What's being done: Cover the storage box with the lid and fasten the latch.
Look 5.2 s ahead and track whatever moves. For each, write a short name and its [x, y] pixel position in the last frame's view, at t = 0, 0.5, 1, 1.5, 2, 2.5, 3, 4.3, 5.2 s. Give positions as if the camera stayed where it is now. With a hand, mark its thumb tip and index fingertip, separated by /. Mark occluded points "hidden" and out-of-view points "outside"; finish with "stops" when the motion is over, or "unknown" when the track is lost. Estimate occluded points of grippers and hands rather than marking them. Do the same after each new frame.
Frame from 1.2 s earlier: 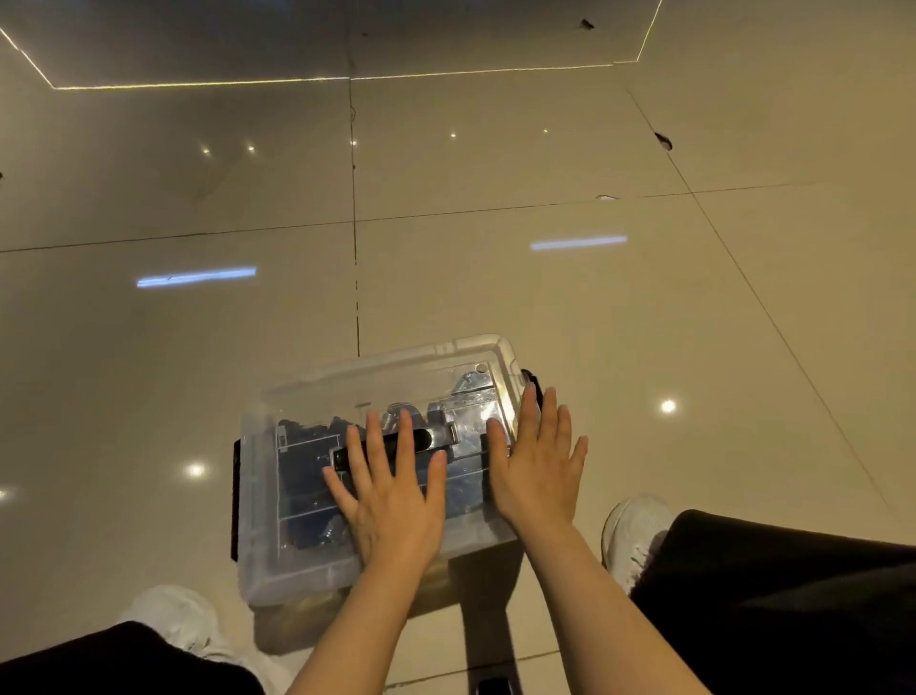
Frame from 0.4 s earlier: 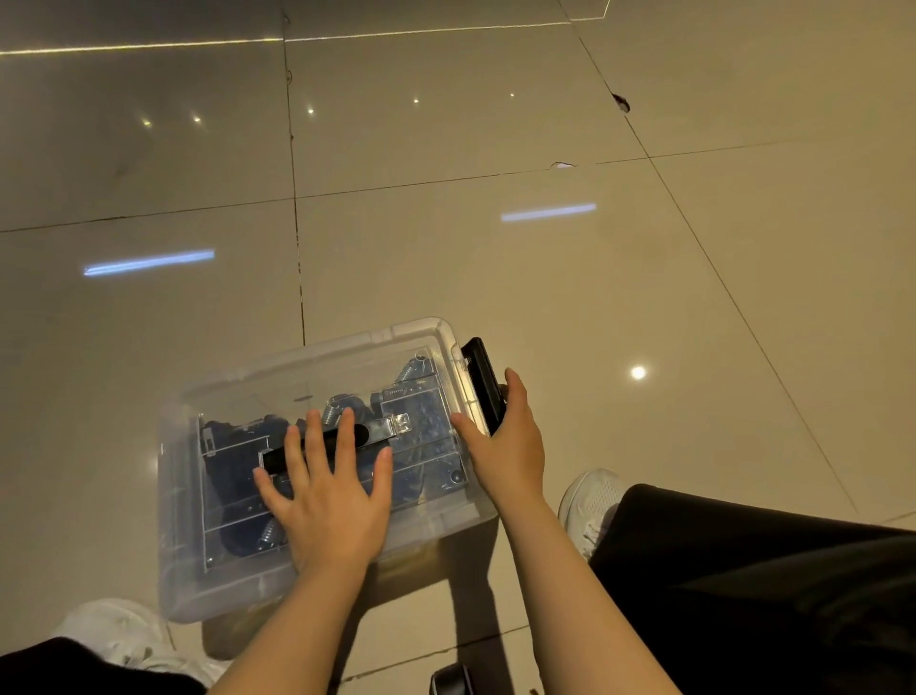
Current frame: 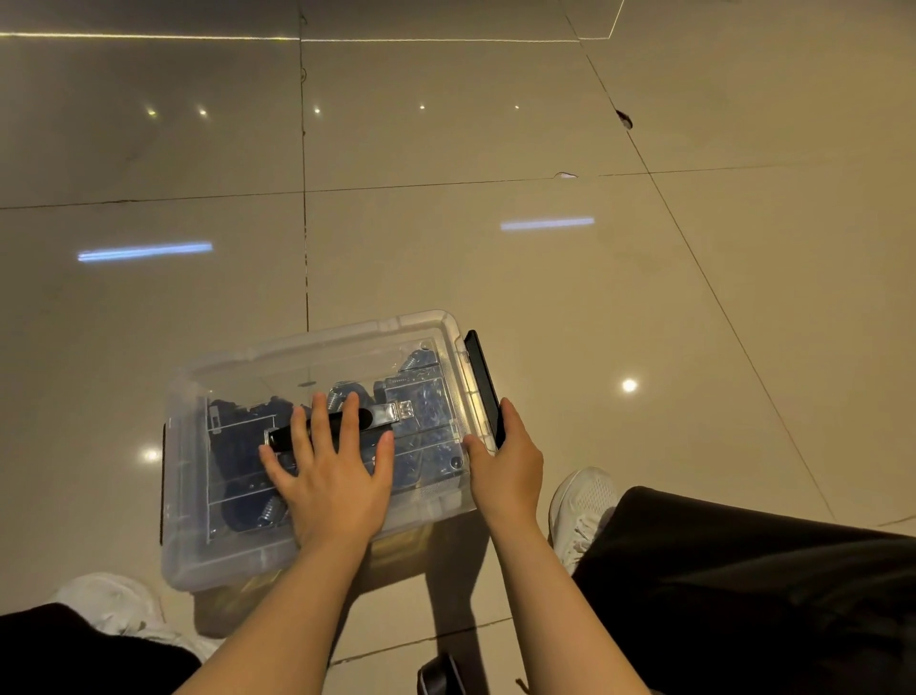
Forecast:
clear plastic storage box with lid, black handle and latches: [326, 441] [326, 441] [326, 441] [326, 441] [326, 441] [326, 441] [326, 441] [549, 495] [661, 681]
left hand: [385, 434]/[348, 393] [383, 435]/[347, 396] [350, 431]/[341, 397] [201, 484]/[131, 457] [179, 493]/[111, 507] [185, 537]/[101, 506] [197, 516]/[156, 480] [488, 505]/[465, 425] [592, 618]/[642, 514]
right hand: [470, 432]/[506, 394] [478, 430]/[498, 389] [368, 426]/[388, 382] [339, 440]/[381, 378] [252, 488]/[293, 416] [256, 488]/[299, 415] [258, 486]/[300, 418] [526, 494]/[555, 452] [651, 620]/[678, 608]

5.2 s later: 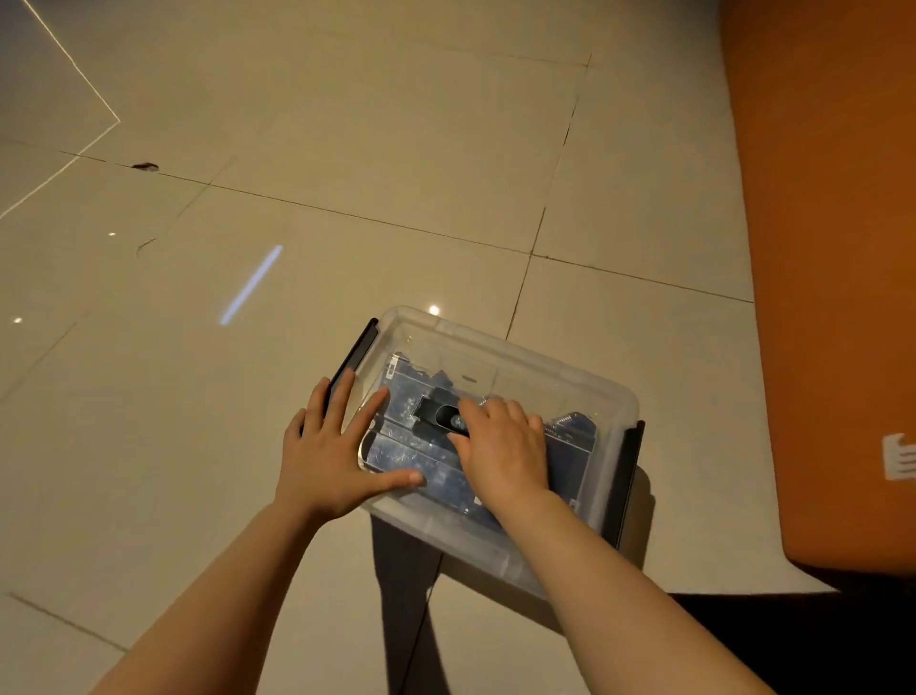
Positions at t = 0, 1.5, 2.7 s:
clear plastic storage box with lid, black handle and latches: [484, 444] outside outside
left hand: [417, 472]/[382, 381] outside/[828, 667] outside
right hand: [451, 424]/[460, 398] outside outside

